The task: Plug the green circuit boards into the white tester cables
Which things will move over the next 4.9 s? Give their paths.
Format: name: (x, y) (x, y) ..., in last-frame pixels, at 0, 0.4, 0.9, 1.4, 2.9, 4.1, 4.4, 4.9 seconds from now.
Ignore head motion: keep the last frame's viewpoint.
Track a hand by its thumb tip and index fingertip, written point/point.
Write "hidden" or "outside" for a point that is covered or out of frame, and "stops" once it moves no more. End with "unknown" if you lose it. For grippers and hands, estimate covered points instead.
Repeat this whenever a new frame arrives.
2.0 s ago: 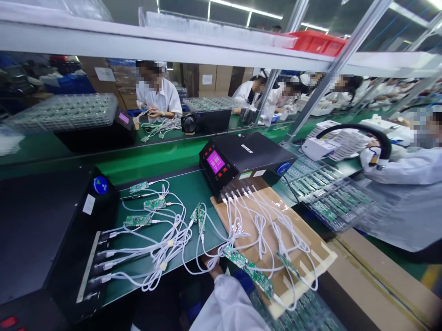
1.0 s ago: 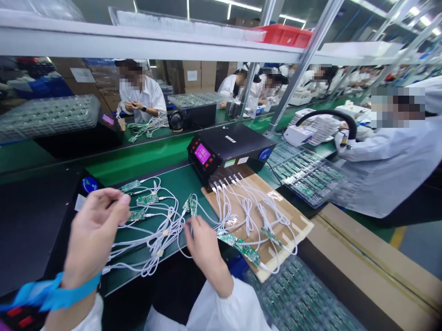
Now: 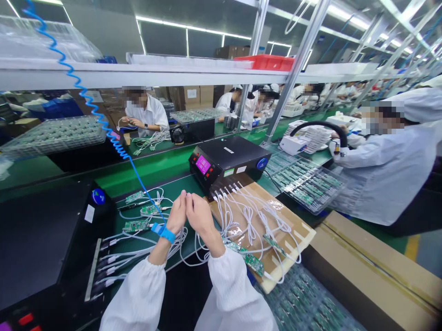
green circuit board: (179, 201) (173, 195) (182, 211) hidden (183, 201) (227, 220) (234, 220) (223, 215)
green circuit board: (196, 215) (196, 215) (191, 208) (199, 218) (184, 204) hidden hidden hidden
green circuit board: (235, 248) (235, 248) (235, 248) (235, 248) (235, 248) (229, 221) (234, 221) (224, 217)
left hand: (190, 189)/(190, 200) (160, 179)/(174, 185) (190, 197)/(188, 205) (204, 200)/(205, 205) (177, 183)/(184, 187) (232, 219)/(235, 216) (237, 222)/(241, 218) (228, 212)/(228, 206)
right hand: (187, 197)/(183, 205) (182, 218)/(178, 226) (190, 206)/(193, 206) (202, 204)/(198, 210) (197, 213)/(197, 207) (233, 217)/(236, 228) (241, 219)/(243, 229) (239, 228)/(245, 237)

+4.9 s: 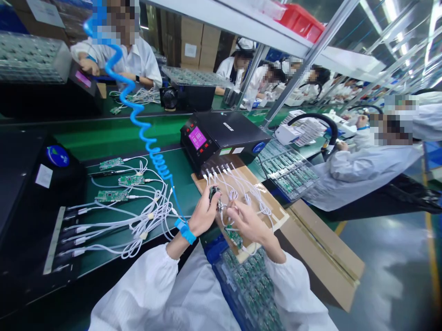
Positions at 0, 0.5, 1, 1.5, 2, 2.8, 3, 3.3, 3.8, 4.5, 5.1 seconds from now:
green circuit board: (213, 194) (211, 191) (212, 213) (212, 221) (216, 224) (229, 217) (223, 211) (222, 204) (211, 194) (237, 202) (254, 205)
green circuit board: (234, 237) (234, 237) (218, 221) (216, 224) (218, 224) hidden hidden hidden hidden hidden hidden
green circuit board: (254, 224) (254, 224) (254, 224) (254, 224) (254, 224) (254, 224) (254, 224) (254, 224) (254, 224) (243, 210) (253, 209)
left hand: (219, 192)/(219, 186) (209, 181)/(214, 184) (221, 194)/(221, 203) (221, 230)/(221, 222) (231, 235)/(228, 221) (241, 219)/(238, 213) (236, 210)/(232, 207) (234, 202)/(228, 200) (214, 187)/(213, 186) (251, 197)/(242, 198) (260, 209)/(260, 202)
right hand: (227, 209)/(232, 217) (222, 216)/(216, 207) (215, 236)/(222, 217) (219, 238)/(220, 227) (226, 236)/(227, 239) (242, 212)/(241, 223) (244, 215)/(245, 230) (235, 229)/(241, 239) (238, 225)/(230, 213) (241, 219)/(243, 218) (258, 212)/(260, 216)

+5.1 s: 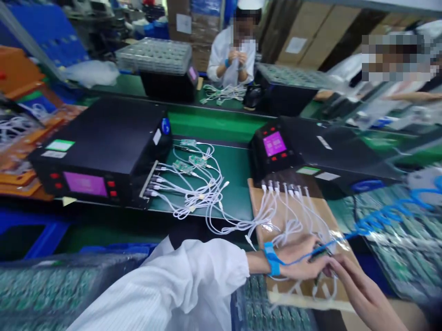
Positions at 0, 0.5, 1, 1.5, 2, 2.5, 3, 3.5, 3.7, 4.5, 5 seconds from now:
green circuit board: (322, 251) (327, 257) (320, 248) (323, 248) (312, 234) (306, 281) (250, 309) (240, 322) outside outside outside
green circuit board: (317, 254) (333, 261) (326, 253) (327, 252) hidden hidden hidden hidden hidden hidden hidden
white tester cable: hidden hidden hidden (337, 264) (339, 253) stops
left hand: (331, 261)/(335, 254) (336, 282)/(337, 255) (331, 260)/(331, 248) (340, 252)/(333, 240) (329, 232)/(320, 229) (354, 311)/(325, 275) outside/(257, 283) (243, 317)/(231, 283) (241, 302)/(228, 279) (232, 296)/(225, 280) (231, 294)/(226, 280)

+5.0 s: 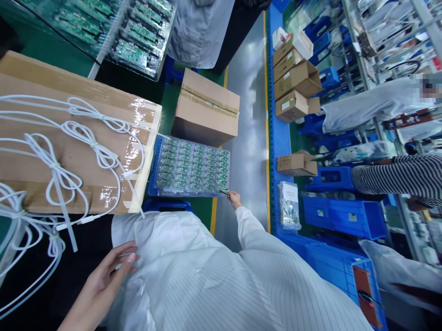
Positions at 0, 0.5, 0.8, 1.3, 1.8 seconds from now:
green circuit board: (224, 192) (222, 174) (220, 163) (213, 153) (214, 158)

